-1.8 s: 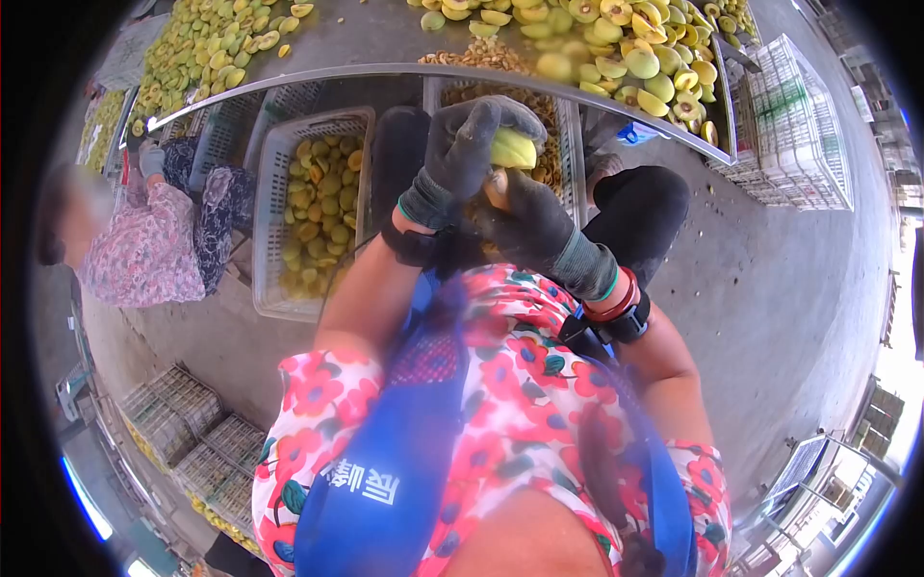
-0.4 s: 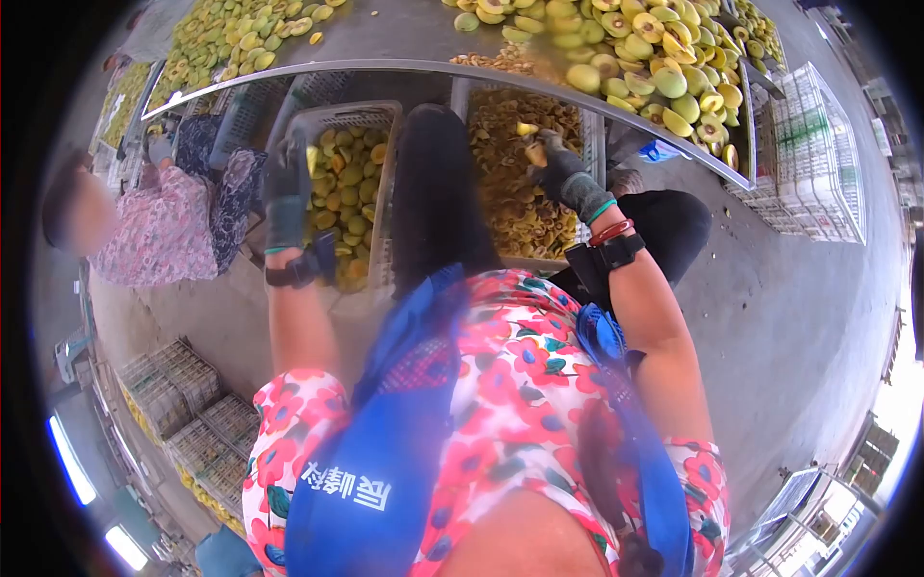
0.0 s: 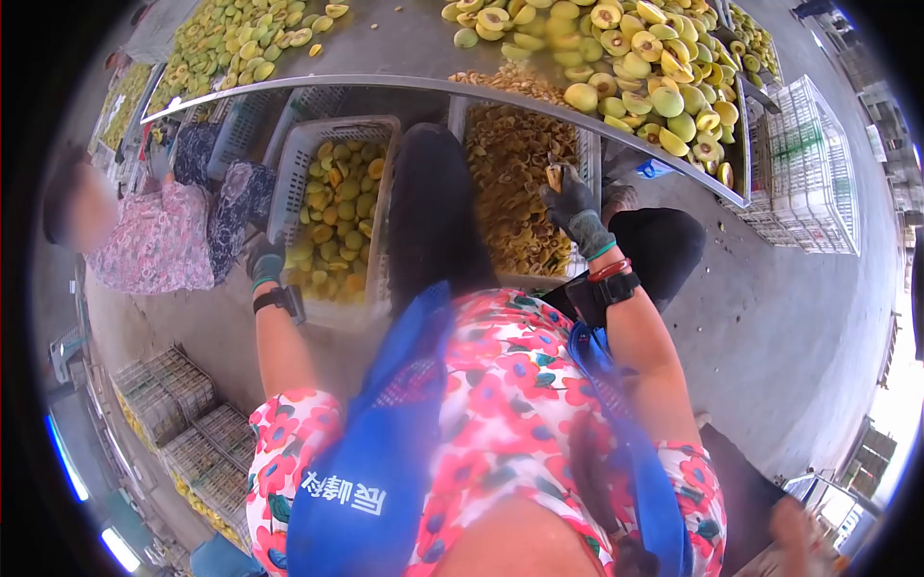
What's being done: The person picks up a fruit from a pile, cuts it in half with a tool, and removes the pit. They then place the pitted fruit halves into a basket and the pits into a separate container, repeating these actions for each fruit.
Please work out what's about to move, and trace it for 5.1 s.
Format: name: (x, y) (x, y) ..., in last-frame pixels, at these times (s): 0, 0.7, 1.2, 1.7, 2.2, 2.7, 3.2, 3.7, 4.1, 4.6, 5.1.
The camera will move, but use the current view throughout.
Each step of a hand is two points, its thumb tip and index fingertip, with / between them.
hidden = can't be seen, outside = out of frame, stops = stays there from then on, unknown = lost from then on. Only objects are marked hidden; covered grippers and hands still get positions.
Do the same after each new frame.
wooden-handled pitting knife: (554, 177) (610, 198) (593, 177) (588, 192) (579, 195) (610, 188) (580, 192) (575, 200) (571, 219) (557, 212) (546, 207)
yellow peach half: (580, 97) (595, 88) (576, 125) (590, 151) (584, 156) (583, 150) (580, 154) (578, 158) (581, 183) (572, 180) (557, 167)
peach pit: hidden hidden (574, 129) hidden hidden hidden (578, 154) hidden hidden hidden (549, 184)
left hand: (275, 226)/(259, 230) (602, 104)/(580, 87) (564, 122)/(584, 92) (592, 155)/(600, 127) (587, 164)/(592, 131) (587, 158)/(575, 118) (573, 137)/(572, 117) (570, 160)/(574, 133) (575, 173)/(591, 159) (564, 162)/(579, 160) (534, 135)/(562, 141)
right hand: (547, 187)/(560, 168) (594, 209)/(611, 187) (576, 198)/(583, 179) (564, 207)/(581, 191) (552, 213)/(561, 182) (596, 193)/(610, 170) (556, 207)/(562, 193) (549, 207)/(558, 181) (563, 247)/(551, 244) (542, 250)/(538, 235) (528, 225)/(542, 188)

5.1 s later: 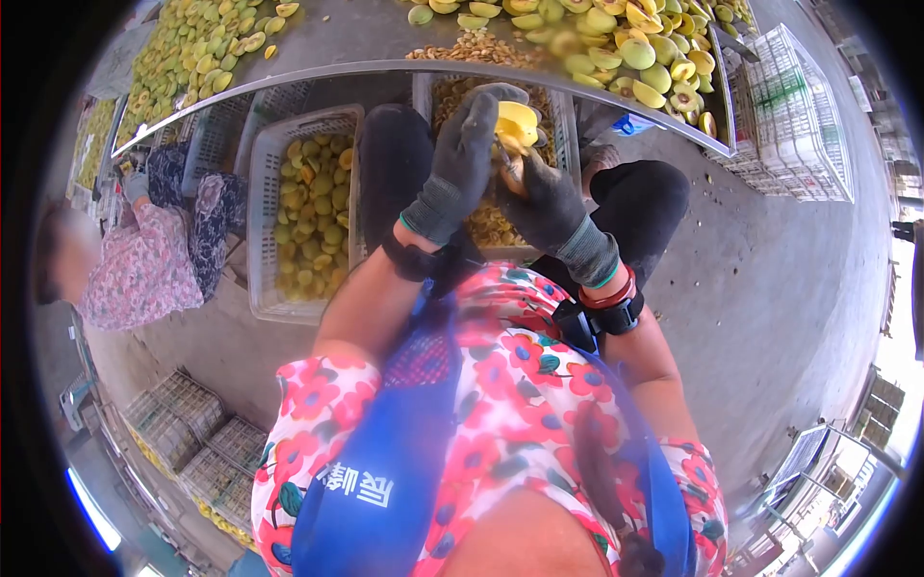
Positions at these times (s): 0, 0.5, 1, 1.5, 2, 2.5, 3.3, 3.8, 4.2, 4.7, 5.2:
wooden-handled pitting knife: (513, 172) (525, 171) (537, 160) (570, 163) (580, 141) (550, 158) (535, 171) (521, 184) (491, 180) (523, 160) (557, 152)
yellow peach half: (515, 125) (430, 111) hidden hidden hidden hidden hidden hidden hidden hidden hidden
yellow peach half: hidden hidden hidden hidden (549, 58) (530, 122) (528, 128) (524, 143) (482, 123) hidden hidden
peach pit: (511, 146) (497, 158) hidden hidden hidden hidden hidden hidden hidden hidden hidden
left hand: (486, 96)/(519, 99) (407, 87)/(433, 79) (274, 169)/(263, 155) (576, 44)/(571, 25) (559, 56)/(550, 48) (525, 110)/(531, 94) (529, 130)/(532, 104) (513, 135)/(526, 116) (460, 107)/(482, 103) (382, 59)/(367, 45) (558, 40)/(529, 35)
right hand: (496, 193)/(505, 151) (511, 187)/(522, 159) (523, 174)/(537, 156) (559, 170)/(572, 160) (559, 154)/(561, 149) (523, 179)/(535, 164) (512, 196)/(507, 179) (510, 208)/(505, 209) (479, 209)/(480, 192) (513, 183)/(522, 170) (545, 163)/(554, 157)

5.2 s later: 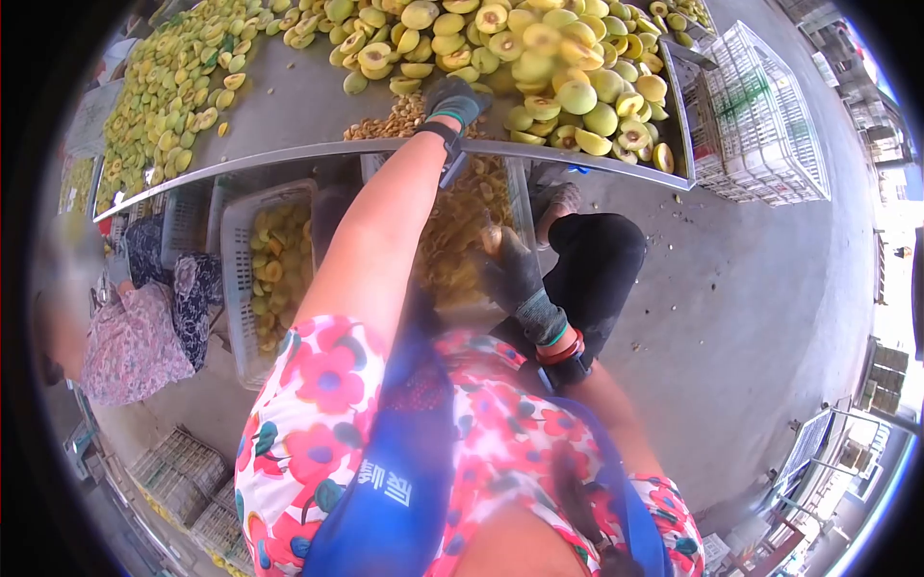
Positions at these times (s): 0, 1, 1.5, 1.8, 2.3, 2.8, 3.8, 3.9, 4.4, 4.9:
wooden-handled pitting knife: (491, 237) (458, 274) (427, 313) (444, 286) (503, 258) (549, 234) (478, 271) (473, 278) (464, 281) (455, 301)
yellow-green peach half: hidden (439, 252) (425, 258) (275, 221) hidden hidden hidden hidden hidden hidden
yellow-green peach half: hidden hidden hidden hidden (524, 121) (537, 125) (443, 255) (443, 254) (439, 254) (445, 266)
left hand: (492, 95)/(464, 92) (430, 251)/(440, 218) (406, 242)/(430, 226) (279, 223)/(270, 212) (534, 139)/(529, 100) (524, 142)/(533, 107) (430, 253)/(449, 215) (428, 253)/(448, 216) (440, 264)/(444, 216) (440, 275)/(454, 228)
right hand: (479, 250)/(488, 242) (442, 298)/(442, 279) (426, 342)/(423, 338) (437, 305)/(447, 291) (481, 277)/(493, 269) (526, 244)/(526, 239) (460, 298)/(458, 272) (453, 309)/(446, 283) (446, 306)/(443, 277) (441, 337)/(436, 313)

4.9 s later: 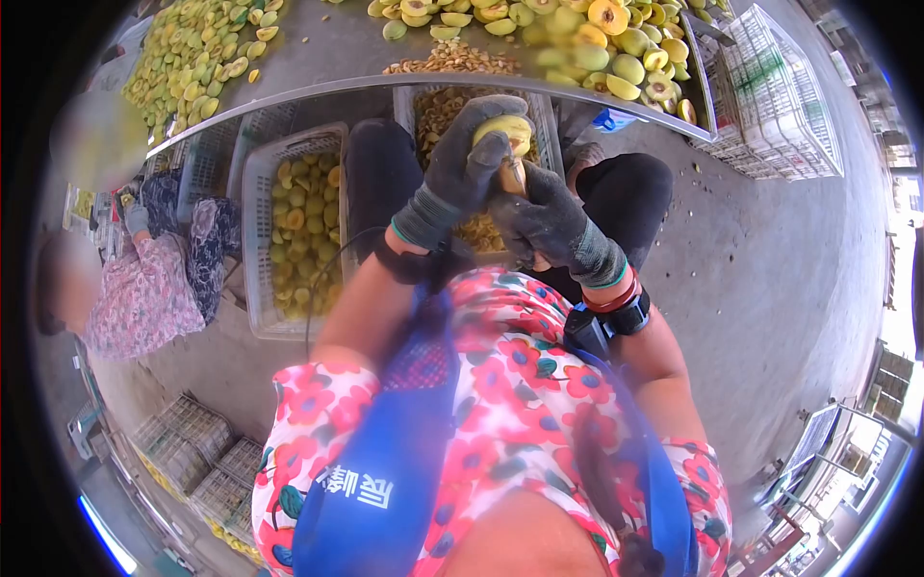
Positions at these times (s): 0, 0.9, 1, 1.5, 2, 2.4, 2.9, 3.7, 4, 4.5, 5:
wooden-handled pitting knife: (513, 175) (451, 191) (457, 181) (502, 176) (561, 170) (564, 156) (554, 151) (497, 185) (498, 181) (534, 163) (581, 128)
yellow-green peach half: (505, 137) (363, 134) (296, 164) hidden hidden hidden hidden hidden hidden hidden hidden
yellow peach half: hidden hidden hidden hidden hidden (557, 66) (543, 115) (401, 108) hidden hidden hidden
peach pit: hidden hidden hidden hidden hidden hidden (546, 122) (489, 157) hidden hidden hidden
left hand: (504, 138)/(514, 109) (350, 139)/(350, 123) (288, 173)/(274, 152) (501, 80)/(490, 58) (568, 79)/(545, 63) (556, 72)/(545, 48) (537, 118)/(542, 92) (384, 103)/(395, 96) (276, 147)/(255, 136) (551, 68)/(555, 39) (528, 76)/(537, 59)
right hand: (496, 208)/(490, 190) (450, 223)/(445, 215) (451, 209)/(448, 205) (489, 189)/(489, 197) (545, 177)/(541, 177) (545, 165)/(543, 161) (534, 167)/(536, 146) (484, 209)/(481, 204) (490, 201)/(495, 187) (521, 177)/(532, 172) (554, 135)/(568, 121)

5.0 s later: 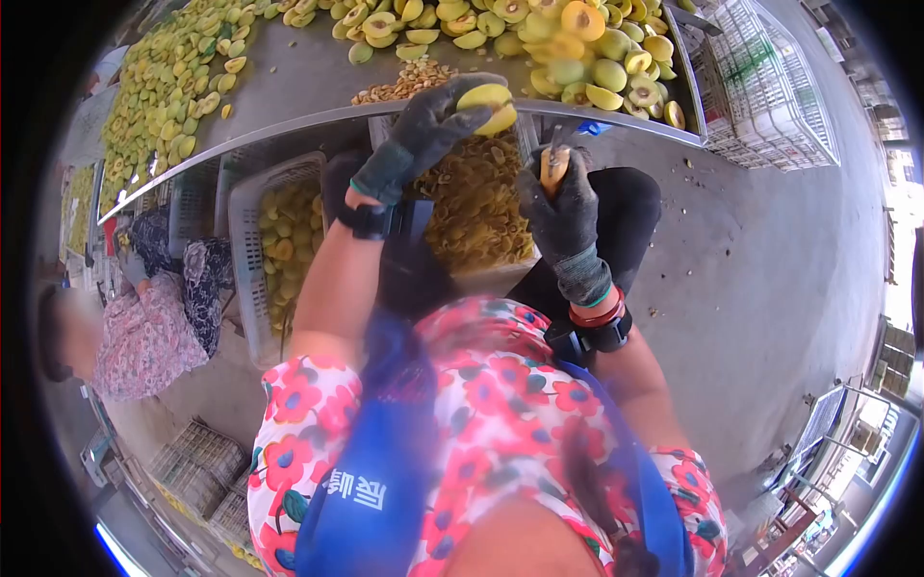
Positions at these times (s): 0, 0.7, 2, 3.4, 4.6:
wooden-handled pitting knife: (554, 164) (481, 213) (447, 253) (511, 210) (516, 192)
yellow-green peach half: (488, 108) (429, 184) (442, 202) hidden hidden
yellow peach half: hidden hidden hidden (538, 77) (474, 166)
left hand: (491, 115)/(501, 90) (406, 174)/(431, 148) (413, 178)/(456, 176) (541, 84)/(528, 55) (479, 179)/(460, 125)
right hand: (526, 174)/(540, 157) (465, 239)/(475, 209) (445, 293)/(442, 288) (505, 222)/(512, 207) (487, 209)/(489, 183)

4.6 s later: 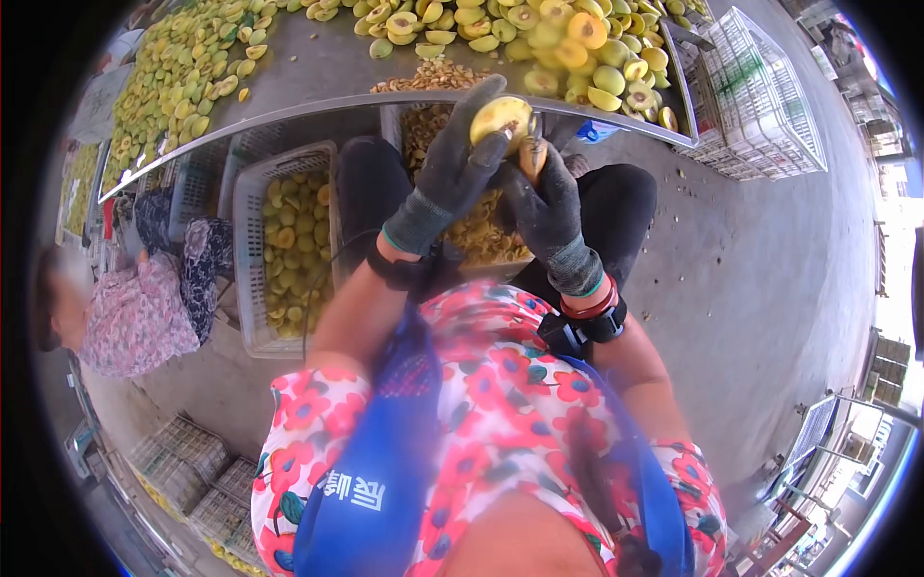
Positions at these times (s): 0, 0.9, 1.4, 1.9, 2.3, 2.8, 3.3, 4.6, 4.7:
wooden-handled pitting knife: (533, 156) (511, 172) (511, 176) (507, 178) (499, 203) (464, 199) (468, 189) (511, 174) (509, 177)
yellow peach half: (501, 124) (491, 135) (491, 137) (494, 142) (495, 162) (423, 141) hidden hidden hidden
peach pit: (508, 130) (499, 144) hidden hidden hidden (456, 173) hidden hidden hidden
left hand: (505, 134)/(491, 91) (489, 142)/(474, 113) (488, 157)/(488, 112) (497, 163)/(502, 113) (489, 162)/(507, 137) (398, 121)/(433, 114) (272, 212)/(259, 197) (486, 124)/(491, 116) (480, 129)/(486, 117)
right hand: (506, 170)/(509, 147) (492, 189)/(498, 163) (480, 198)/(486, 165) (477, 205)/(479, 177) (496, 238)/(480, 233) (461, 232)/(454, 223) (460, 213)/(460, 204) (495, 199)/(496, 178) (492, 203)/(490, 181)

